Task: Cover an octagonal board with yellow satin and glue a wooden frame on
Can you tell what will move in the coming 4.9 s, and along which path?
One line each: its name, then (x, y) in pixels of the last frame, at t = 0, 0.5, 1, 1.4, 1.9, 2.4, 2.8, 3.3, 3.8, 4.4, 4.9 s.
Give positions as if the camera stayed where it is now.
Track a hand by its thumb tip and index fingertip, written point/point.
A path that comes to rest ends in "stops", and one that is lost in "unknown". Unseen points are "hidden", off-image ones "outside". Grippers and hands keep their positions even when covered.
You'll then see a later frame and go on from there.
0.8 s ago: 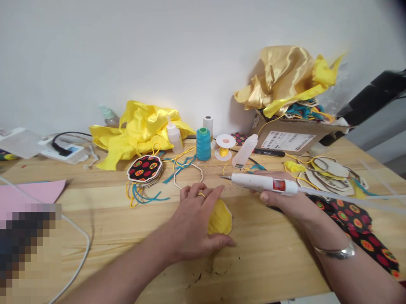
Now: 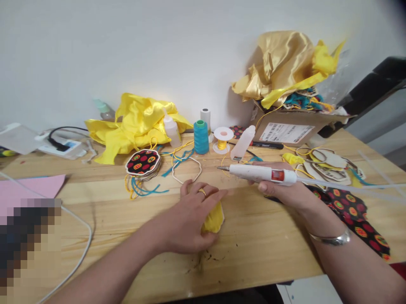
white hot glue gun: (265, 174) (268, 175) (268, 177) (267, 176) (262, 184) (247, 201) (239, 197) stops
yellow satin-covered octagonal board: (209, 215) (207, 226) (207, 226) (207, 225) (205, 210) stops
left hand: (216, 234)/(232, 193) (207, 203)/(212, 198) (203, 247)/(187, 263) (194, 241)/(197, 224) (197, 223)/(198, 205) (197, 225)/(200, 210) (197, 225)/(200, 213) stops
right hand: (256, 186)/(253, 187) (260, 187)/(255, 187) (258, 189)/(256, 189) (258, 188)/(257, 189) (255, 201)/(258, 198) (246, 219)/(255, 219) (235, 205)/(242, 212) (237, 200)/(241, 207) (233, 200)/(238, 206) stops

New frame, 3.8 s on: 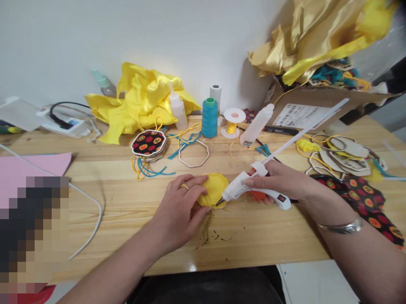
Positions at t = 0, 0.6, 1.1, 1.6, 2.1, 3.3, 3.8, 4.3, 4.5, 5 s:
white hot glue gun: (247, 180) (246, 181) (246, 182) (252, 185) (248, 181) (248, 183) (246, 186) (258, 183) (284, 154) (260, 155)
left hand: (206, 206)/(207, 196) (206, 206)/(207, 196) (206, 205)/(207, 197) (205, 207)/(206, 197) (205, 206)/(206, 196) (206, 206)/(207, 196) (206, 206)/(207, 196) (206, 205)/(207, 196) (204, 205)/(206, 196) (198, 194)/(201, 188)
right hand: (244, 183)/(247, 190) (243, 184)/(245, 191) (243, 185)/(245, 191) (251, 187)/(250, 194) (244, 185)/(246, 192) (245, 189)/(254, 196) (243, 193)/(252, 197) (258, 190)/(265, 196) (278, 153)/(277, 166) (256, 151)/(256, 166)

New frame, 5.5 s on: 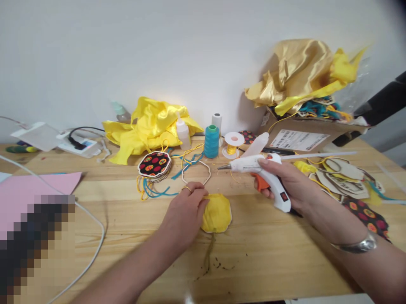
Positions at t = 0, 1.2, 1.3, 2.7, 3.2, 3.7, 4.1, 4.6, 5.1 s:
white hot glue gun: (259, 165) (253, 175) (252, 175) (252, 175) (252, 175) (251, 175) (247, 180) (243, 184) (243, 188)
right hand: (255, 161)/(254, 176) (250, 171)/(250, 183) (249, 172)/(249, 184) (248, 171)/(250, 183) (249, 172)/(250, 182) (247, 172)/(250, 186) (241, 178)/(248, 192) (239, 185)/(249, 197) (240, 192)/(249, 198)

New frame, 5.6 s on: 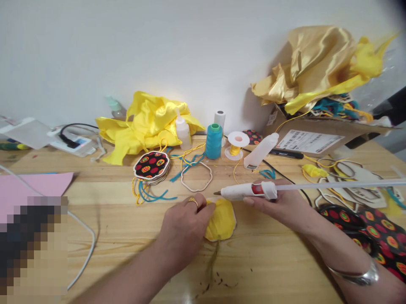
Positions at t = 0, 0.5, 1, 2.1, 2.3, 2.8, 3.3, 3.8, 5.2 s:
white hot glue gun: (250, 192) (250, 194) (248, 196) (249, 196) (249, 195) (282, 177) (257, 187) (247, 194) (242, 196)
left hand: (206, 210)/(213, 207) (205, 210)/(213, 207) (205, 210)/(212, 209) (205, 209)/(213, 208) (206, 209)/(213, 206) (205, 210)/(213, 207) (206, 212)/(213, 208) (205, 216)/(212, 210) (205, 155)/(199, 157)
right hand: (244, 198)/(257, 206) (241, 199)/(259, 210) (240, 203)/(257, 211) (240, 202)/(260, 210) (241, 202)/(260, 211) (266, 183)/(263, 189) (244, 213)/(229, 190) (237, 217)/(223, 200) (236, 216)/(224, 205)

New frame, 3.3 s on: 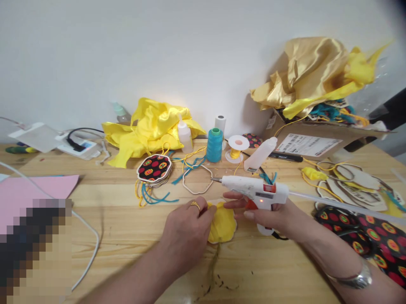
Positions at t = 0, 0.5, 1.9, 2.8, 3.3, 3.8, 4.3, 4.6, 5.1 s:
white hot glue gun: (257, 189) (248, 197) (243, 199) stops
short teal cord: hidden hidden hidden (188, 164) (188, 170) (193, 185) hidden hidden hidden
left hand: (207, 214)/(214, 210) (206, 218)/(213, 212) (206, 158)/(200, 160) (191, 160)/(192, 158) (200, 184)/(200, 183) (199, 179)/(199, 178) (205, 184)/(210, 188) (206, 187)/(212, 193) (205, 191)/(215, 196)
right hand: (244, 215)/(230, 192) (238, 219)/(224, 202) (236, 218)/(224, 207) stops

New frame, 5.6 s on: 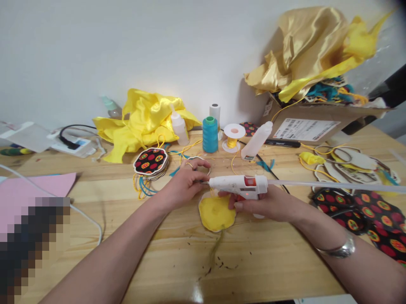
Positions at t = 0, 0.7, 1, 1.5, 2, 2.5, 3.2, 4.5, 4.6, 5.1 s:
white hot glue gun: (241, 185) (247, 180) (251, 175) (252, 172) (249, 177) (244, 176) (248, 174) (254, 172) stops
short teal cord: hidden (206, 183) (207, 184) (197, 176) stops
left hand: (207, 183)/(213, 187) (209, 185)/(217, 185) (206, 179)/(215, 182) (197, 180)/(200, 185) (216, 211)/(221, 209) (216, 210)/(219, 206) (218, 211)/(220, 207) (210, 214)/(214, 207) (213, 216)/(217, 210) (213, 213)/(216, 207)
right hand: (234, 205)/(222, 194) (237, 201)/(223, 187) (241, 197)/(224, 178) (243, 193)/(229, 176) (239, 200)/(225, 179) (236, 200)/(223, 179) (238, 196)/(226, 179) (243, 193)/(229, 175) stops

